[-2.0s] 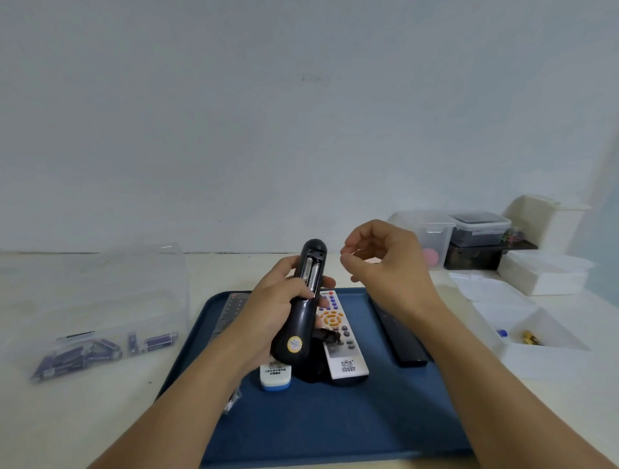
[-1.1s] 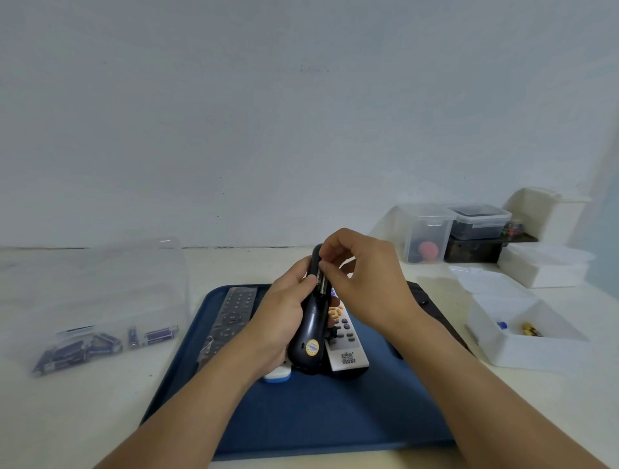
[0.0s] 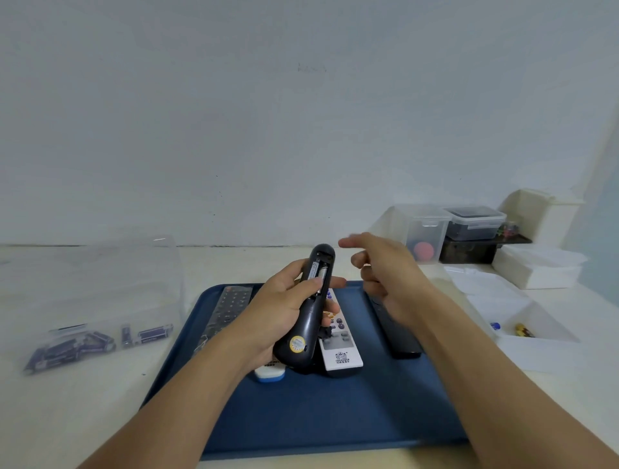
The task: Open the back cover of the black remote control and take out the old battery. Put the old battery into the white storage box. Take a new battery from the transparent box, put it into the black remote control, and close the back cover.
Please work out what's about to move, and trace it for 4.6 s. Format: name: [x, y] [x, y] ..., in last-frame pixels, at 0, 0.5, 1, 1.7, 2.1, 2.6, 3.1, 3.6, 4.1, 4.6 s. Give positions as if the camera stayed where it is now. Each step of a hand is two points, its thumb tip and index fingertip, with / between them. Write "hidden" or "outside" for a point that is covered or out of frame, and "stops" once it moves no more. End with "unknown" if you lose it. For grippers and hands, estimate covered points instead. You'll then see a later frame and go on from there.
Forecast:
rounded black remote with beige face: [308, 308] [305, 242] [302, 253] [311, 261] [307, 261] [350, 281] [337, 274] [60, 236] outside outside
transparent lidded battery box: [95, 302] [95, 302] [95, 302] [95, 302] [95, 302] [95, 302] [95, 302] [95, 302] [70, 314] [82, 306]
silver and black battery: hidden hidden hidden hidden [354, 275] [512, 295] [510, 328] stops
silver and black battery: [313, 272] [316, 249] [305, 269] [334, 262] [350, 258] [537, 293] hidden hidden hidden hidden
left hand: [322, 279]/[332, 270] [280, 235]/[305, 236] [300, 254]/[316, 235] [309, 266]/[322, 234] [305, 259]/[315, 237] [343, 282]/[359, 258] [332, 273]/[345, 252] [85, 251]/[91, 239] [17, 278]/outside [6, 279]/[4, 297]
right hand: [350, 241]/[339, 248] [318, 258]/[316, 279] [310, 261]/[316, 257] [314, 257]/[308, 255] [342, 257]/[337, 248] [523, 257]/[510, 257] [477, 241]/[462, 265] [168, 292]/[153, 293] [148, 334]/[154, 334] [141, 319]/[138, 293]

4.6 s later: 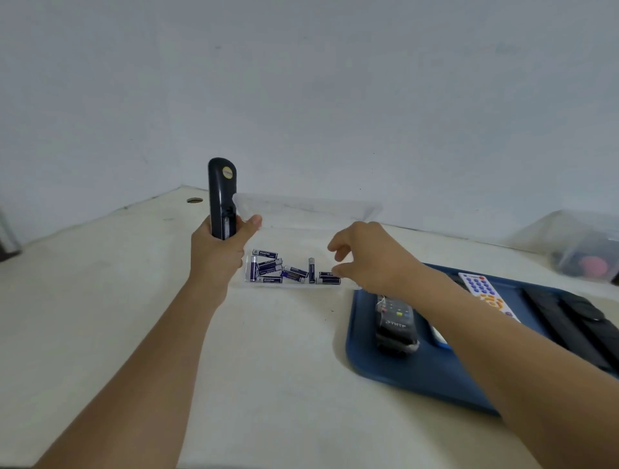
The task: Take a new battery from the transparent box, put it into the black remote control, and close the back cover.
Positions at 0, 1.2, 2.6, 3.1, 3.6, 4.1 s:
rounded black remote with beige face: [222, 205] [223, 208] [490, 254] [510, 257] [498, 247] [490, 236]
dark blue battery: [329, 276] [313, 249] [526, 254] [518, 274] hidden hidden
dark blue battery: [329, 280] [320, 248] [552, 249] hidden hidden hidden
left hand: [256, 215]/[243, 227] [255, 217]/[238, 228] [485, 246]/[493, 259] [502, 248]/[529, 259] [488, 245]/[513, 253] [491, 236]/[501, 246]
right hand: [336, 267]/[329, 246] [318, 251]/[314, 252] [528, 240]/[526, 245] [512, 240]/[524, 258] [504, 247]/[511, 272] [516, 247]/[497, 253]

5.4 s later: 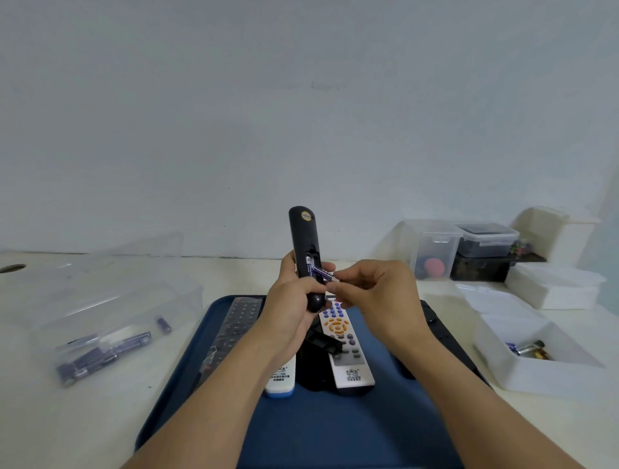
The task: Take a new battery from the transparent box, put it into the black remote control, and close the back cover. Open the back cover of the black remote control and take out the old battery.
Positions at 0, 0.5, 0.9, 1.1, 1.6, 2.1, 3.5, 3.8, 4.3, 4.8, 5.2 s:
rounded black remote with beige face: [308, 257] [322, 262] [316, 265] [293, 267] [299, 268] [303, 261] [352, 269] [380, 308] [385, 343] stops
rectangular black remote with silver face: [344, 343] [344, 343] [344, 343] [344, 343] [344, 343] [344, 343] [344, 343] [344, 343] [344, 343] [341, 337] [357, 295]
black battery cover with white label: [325, 341] [325, 341] [325, 341] [325, 341] [327, 320] [322, 276] [334, 281] hidden hidden hidden hidden
dark blue battery: [310, 267] [319, 269] [310, 267] [289, 269] [296, 272] [304, 282] hidden hidden hidden hidden hidden
dark blue battery: [324, 275] [327, 274] [318, 269] [296, 270] [303, 272] [311, 285] hidden hidden hidden hidden hidden
left hand: [321, 288]/[323, 253] [326, 277]/[338, 266] [319, 277]/[329, 263] [296, 276]/[306, 263] [304, 279]/[311, 261] [301, 261]/[319, 265] [334, 261]/[368, 272] [327, 283]/[331, 288] [315, 320]/[314, 303] [309, 321]/[310, 308] [356, 288]/[330, 275]
right hand: [330, 285]/[330, 281] [327, 292]/[327, 281] [346, 275]/[345, 274] [317, 326]/[323, 318] [328, 313]/[325, 311] [330, 279]/[327, 278] [358, 254]/[333, 250] [352, 291]/[378, 309] [336, 309]/[370, 311] [332, 361]/[347, 340] [377, 261]/[387, 283]

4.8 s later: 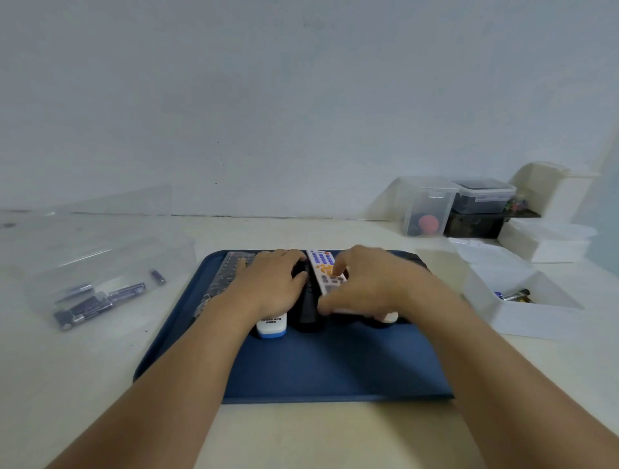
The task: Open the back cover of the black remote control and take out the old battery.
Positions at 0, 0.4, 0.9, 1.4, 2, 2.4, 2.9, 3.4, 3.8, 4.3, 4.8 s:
rectangular black remote with silver face: [329, 278] [346, 232] [347, 248] [343, 258] [330, 256] [336, 260] [325, 260] [322, 265] [324, 266] [322, 257] [309, 196]
plain black battery cover: hidden [387, 226] [369, 210] [373, 207] [394, 274] [394, 279] [394, 285] stops
purple-blue battery: hidden hidden hidden hidden [332, 212] [340, 215] [337, 216] [340, 218] [342, 219] [346, 220] [324, 240]
left hand: [302, 273]/[303, 262] [346, 234]/[321, 224] [351, 242]/[362, 242] [350, 244]/[352, 251] [340, 224]/[344, 236] [331, 223]/[348, 245] [337, 227]/[342, 243] [335, 229]/[332, 251] [336, 230]/[339, 247] [331, 224]/[347, 255] [318, 206]/[326, 202]
right hand: [322, 306]/[337, 288] [368, 210]/[378, 231] [343, 216]/[355, 210] [356, 208]/[364, 206] [380, 266]/[395, 264] [351, 213]/[356, 200] [346, 209]/[348, 199] [335, 221]/[334, 207] [335, 218]/[346, 213] [359, 198]/[353, 223] [314, 226]/[319, 251]

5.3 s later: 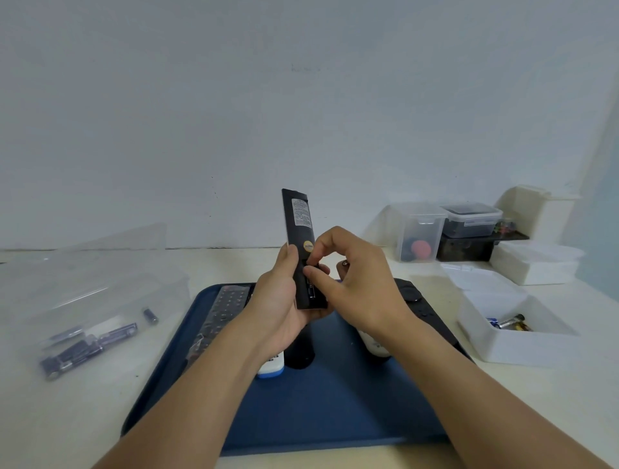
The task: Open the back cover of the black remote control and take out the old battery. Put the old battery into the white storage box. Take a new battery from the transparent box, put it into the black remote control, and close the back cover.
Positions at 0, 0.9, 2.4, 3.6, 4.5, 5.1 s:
rectangular black remote with silver face: [304, 249] [304, 253] outside [31, 214] [319, 265] [313, 260]
purple-blue battery: [311, 284] [377, 243] hidden hidden hidden hidden
dark blue battery: hidden hidden hidden [171, 250] [330, 281] [320, 296]
dark blue battery: hidden hidden hidden [191, 253] [346, 270] hidden
left hand: [292, 243]/[322, 249] [302, 246]/[319, 249] [26, 323]/[7, 277] [72, 304]/[66, 240] [312, 268]/[337, 267] [313, 265]/[330, 269]
right hand: [312, 271]/[315, 262] [369, 250]/[364, 235] [143, 299]/[145, 304] [179, 262]/[157, 239] [326, 267]/[341, 270] [321, 277]/[322, 284]

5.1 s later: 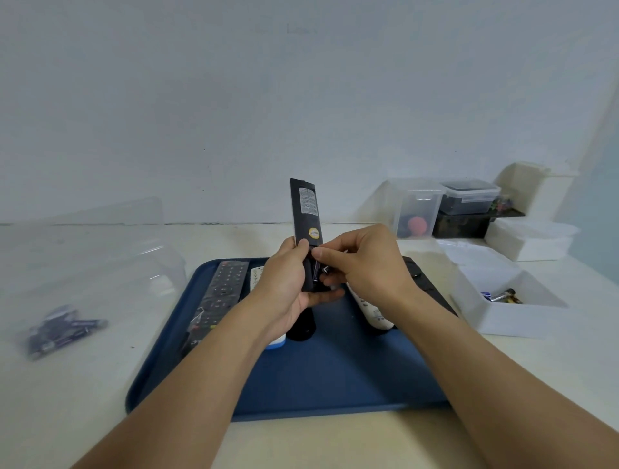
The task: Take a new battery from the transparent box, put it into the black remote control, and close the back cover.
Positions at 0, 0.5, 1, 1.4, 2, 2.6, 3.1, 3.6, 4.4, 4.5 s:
rectangular black remote with silver face: [309, 234] [307, 235] [300, 220] [307, 224] [295, 211] [324, 226] [328, 230] [327, 230] [327, 235] [330, 237]
dark blue battery: [316, 270] [312, 263] [308, 256] [318, 251] [309, 242] [327, 251] stops
dark blue battery: hidden hidden [348, 240] [328, 244] [318, 251] [335, 251] [337, 255] [337, 254] [336, 262] [339, 264]
left hand: [308, 239]/[326, 243] [317, 241]/[325, 245] [309, 229]/[319, 222] [324, 241]/[330, 226] [313, 242]/[315, 223] [345, 264]/[344, 234] [347, 268]/[346, 239] [347, 269]/[346, 240] [342, 254]/[346, 243] [344, 257]/[349, 247]
right hand: [317, 251]/[318, 258] [317, 261]/[319, 266] [343, 228]/[331, 231] [331, 229]/[344, 232] [323, 256]/[313, 246] [381, 235]/[381, 231] [383, 301]/[379, 268] [383, 279]/[381, 265] [426, 324]/[388, 274] [426, 327]/[386, 271]

